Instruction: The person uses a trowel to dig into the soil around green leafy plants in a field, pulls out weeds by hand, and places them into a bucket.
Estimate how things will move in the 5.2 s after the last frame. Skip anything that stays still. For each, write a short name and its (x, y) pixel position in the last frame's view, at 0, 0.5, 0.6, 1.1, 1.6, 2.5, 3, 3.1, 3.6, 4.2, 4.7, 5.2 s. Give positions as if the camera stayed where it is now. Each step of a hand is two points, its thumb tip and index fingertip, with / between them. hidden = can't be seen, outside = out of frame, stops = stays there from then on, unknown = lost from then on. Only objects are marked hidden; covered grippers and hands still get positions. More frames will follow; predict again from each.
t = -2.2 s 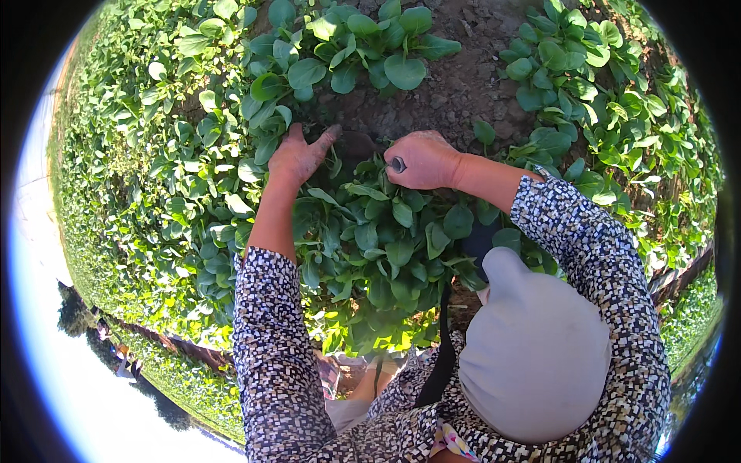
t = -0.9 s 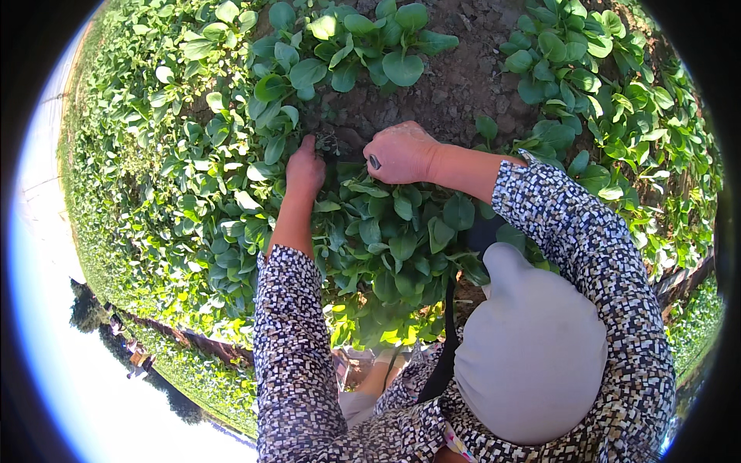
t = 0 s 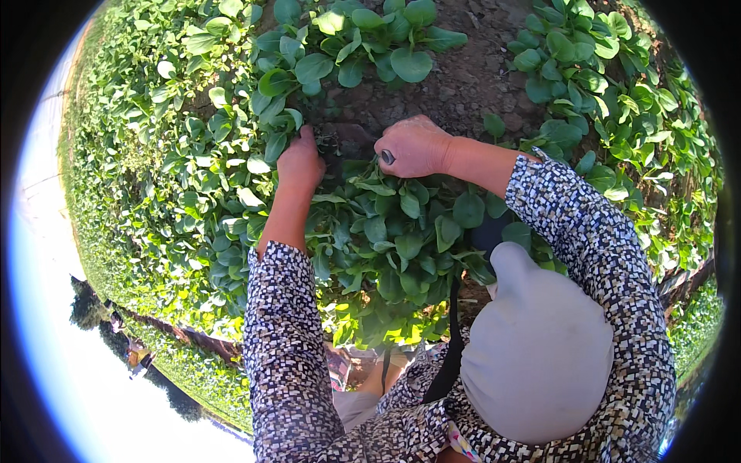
metal hand trowel: (364, 140) (346, 139) (348, 143) (357, 154) (383, 140) (367, 139) (354, 136) (349, 135) (337, 135) (389, 114) (433, 126) (411, 115)
bunch of weeds with roots: (326, 145) (316, 146) (317, 154) (320, 157) (318, 153) (275, 137) (294, 145) (296, 148) (298, 146) (289, 137) (357, 154) (360, 173)
left hand: (315, 155)/(307, 130) (305, 154)/(303, 149) (304, 160)/(303, 153) (304, 157)/(304, 145) (325, 163)/(307, 147) (284, 140)/(283, 132) (298, 152)/(278, 151) (301, 155)/(283, 152) (298, 156)/(288, 154) (294, 134)/(298, 128) (380, 159)/(376, 151) (376, 174)/(373, 163)
right hand: (391, 160)/(400, 157) (375, 161)/(377, 154) (378, 159)/(382, 153) (377, 162)/(385, 159) (416, 154)/(427, 146) (391, 149)/(401, 142) (383, 153)/(393, 151) (380, 151)/(390, 149) (363, 149)/(370, 145) (416, 130)/(434, 122) (481, 158)/(482, 152) (461, 149)/(468, 145)

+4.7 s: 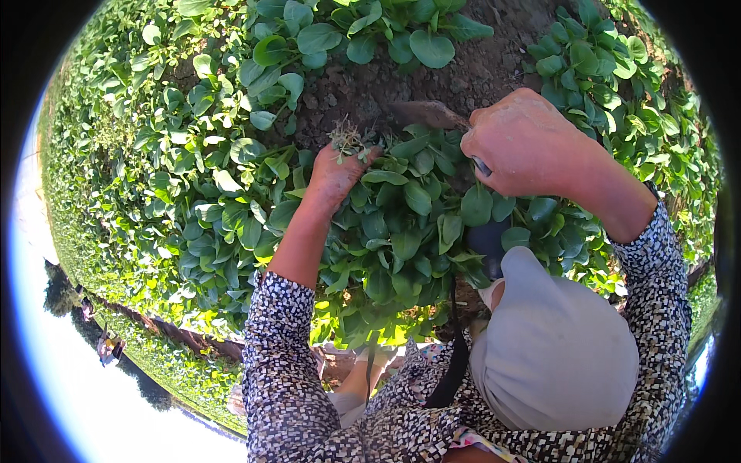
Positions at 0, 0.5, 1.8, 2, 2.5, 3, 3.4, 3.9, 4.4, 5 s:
metal hand trowel: (447, 118) (424, 103) (440, 91) (425, 107) (511, 135) (479, 180) (461, 124) (486, 171) (467, 169) (451, 171)
bunch of weeds with roots: (351, 140) (352, 161) (288, 102) (285, 116) (362, 140) (312, 143) (311, 147) (311, 157) (332, 157) (350, 149)
left hand: (376, 149)/(371, 139) (370, 164)/(366, 152) (322, 87)/(326, 86) (314, 111)/(317, 108) (374, 150)/(376, 125) (337, 137)/(340, 137) (332, 147)/(336, 139) (330, 154)/(334, 144) (351, 161)/(351, 148) (366, 156)/(362, 146)
right hand: (496, 159)/(497, 152) (477, 147)/(483, 144) (473, 111)/(494, 122) (471, 135)/(494, 133) (545, 176)/(567, 178) (504, 202)/(515, 196) (506, 159)/(519, 153) (519, 203)/(531, 200) (483, 196)/(498, 194) (466, 183)/(481, 179)

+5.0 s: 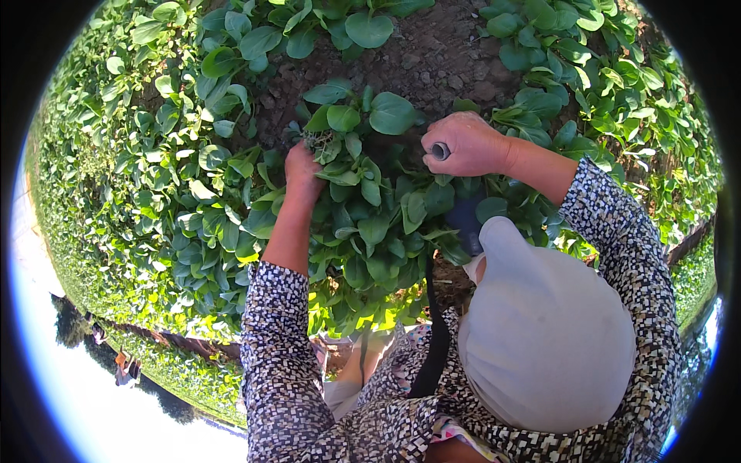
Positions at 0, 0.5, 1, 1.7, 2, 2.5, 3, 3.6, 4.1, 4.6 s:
metal hand trowel: (415, 148) (399, 130) (405, 129) (432, 124) (452, 123) (466, 132) (462, 135) (454, 127) (448, 90) (448, 34)
bunch of weeds with roots: (316, 141) (238, 144) (387, 147) (189, 321) (237, 425) hidden hidden hidden hidden hidden
left hand: (331, 146)/(328, 137) (259, 144)/(264, 133) (369, 150)/(371, 135) (190, 309)/(196, 301) (234, 420)/(235, 424) (220, 333)/(210, 330) (223, 281)/(219, 280) (218, 397)/(213, 400) (300, 90)/(297, 69) (334, 41)/(323, 13)
right hand: (432, 158)/(447, 152) (410, 139)/(426, 134) (412, 143)/(430, 136) (471, 120)/(491, 126) (470, 109)/(491, 114) (474, 122)/(495, 129) (473, 141)/(494, 148) (479, 149)/(501, 148) (486, 133)/(509, 136) (521, 64)/(541, 85)

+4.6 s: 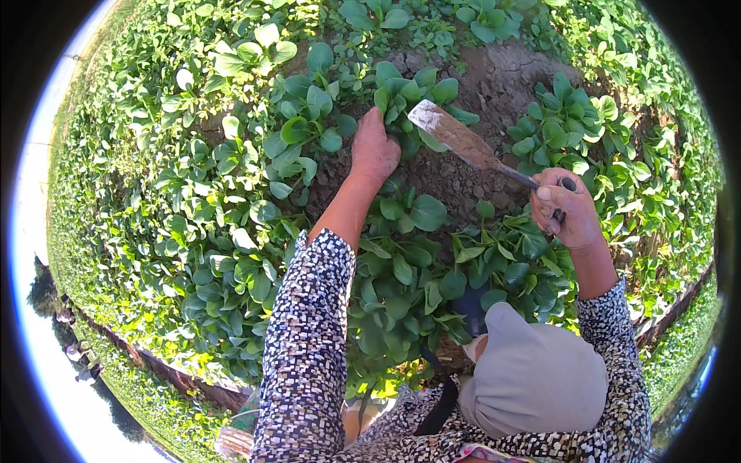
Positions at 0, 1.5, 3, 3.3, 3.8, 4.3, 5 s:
metal hand trowel: (489, 160) (373, 132) (392, 113) (385, 116) (380, 121) (377, 126) (397, 159)
bunch of small-leaved weeds: (350, 93) (350, 93) (350, 93) (352, 72) (344, 78) (357, 70) (338, 167)
left hand: (387, 135)/(383, 106) (325, 102)/(322, 104) (348, 97)/(333, 85) (352, 97)/(339, 89) (347, 98)/(336, 90) (346, 97)/(333, 84) (344, 167)/(346, 159)
right hand: (536, 189)/(547, 204) (388, 152)/(401, 155) (391, 133)/(411, 143) (385, 137)/(407, 146) (379, 139)/(395, 148) (376, 150)/(389, 152) (412, 185)/(430, 199)

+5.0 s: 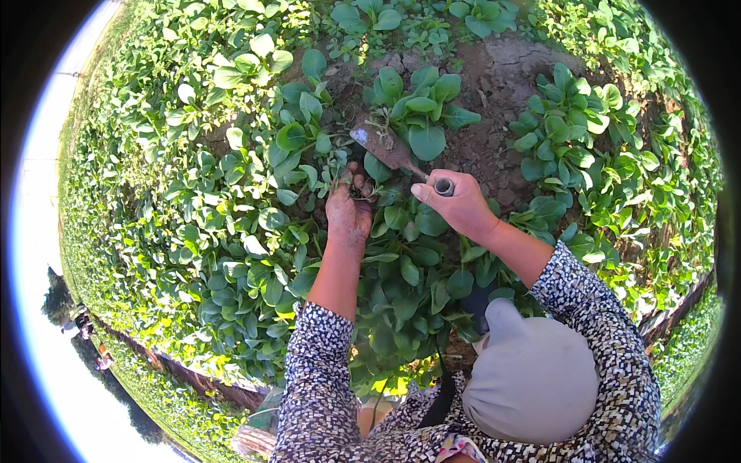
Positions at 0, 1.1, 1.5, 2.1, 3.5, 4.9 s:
metal hand trowel: (402, 161) (389, 128) (415, 185) (418, 188) (279, 449) (417, 446)
bunch of small-leaved weeds: (339, 176) (362, 95) (340, 147) (358, 94) outside hidden
left hand: (351, 169)/(353, 161) (354, 112)/(345, 101) (334, 150)/(340, 143) (373, 108)/(362, 90) outside (293, 357)/(294, 346)
right hand: (418, 186)/(437, 199) (394, 134)/(406, 150) (430, 217)/(450, 222) (436, 224)/(455, 227) outside outside

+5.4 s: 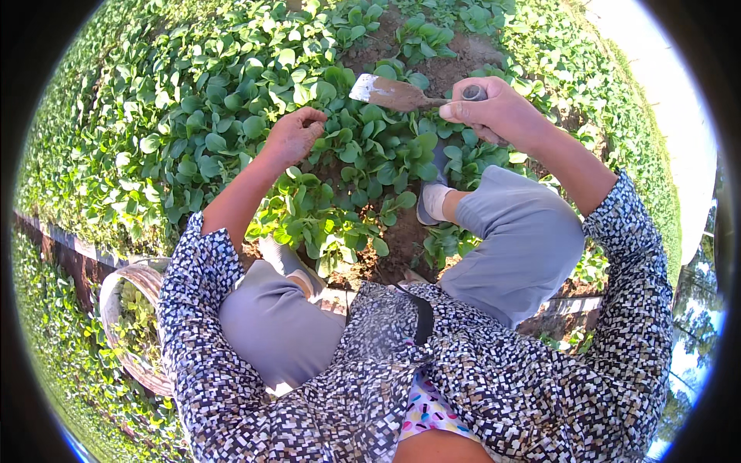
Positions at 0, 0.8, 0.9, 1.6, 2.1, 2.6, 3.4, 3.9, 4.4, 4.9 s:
metal hand trowel: (419, 100) (396, 88) (405, 86) (404, 109) (391, 101) (381, 105) (411, 80) (417, 104) (415, 109) (428, 102)
left hand: (320, 125)/(323, 119) (354, 135)/(357, 121) (346, 109)/(346, 91) (368, 112)/(371, 104) (352, 104)/(347, 80) (343, 103)/(344, 100) (369, 108)/(367, 104) (372, 110)/(372, 106) (374, 115)/(371, 113) (379, 164)/(384, 160)
right hand: (443, 108)/(468, 119) (422, 115)/(424, 112) (426, 109)/(429, 107) (417, 123)/(428, 126) (400, 115)/(408, 119) (385, 115)/(394, 121) (419, 95)/(434, 102) (429, 124)/(436, 124) (425, 122)/(439, 126) (444, 122)/(452, 125)

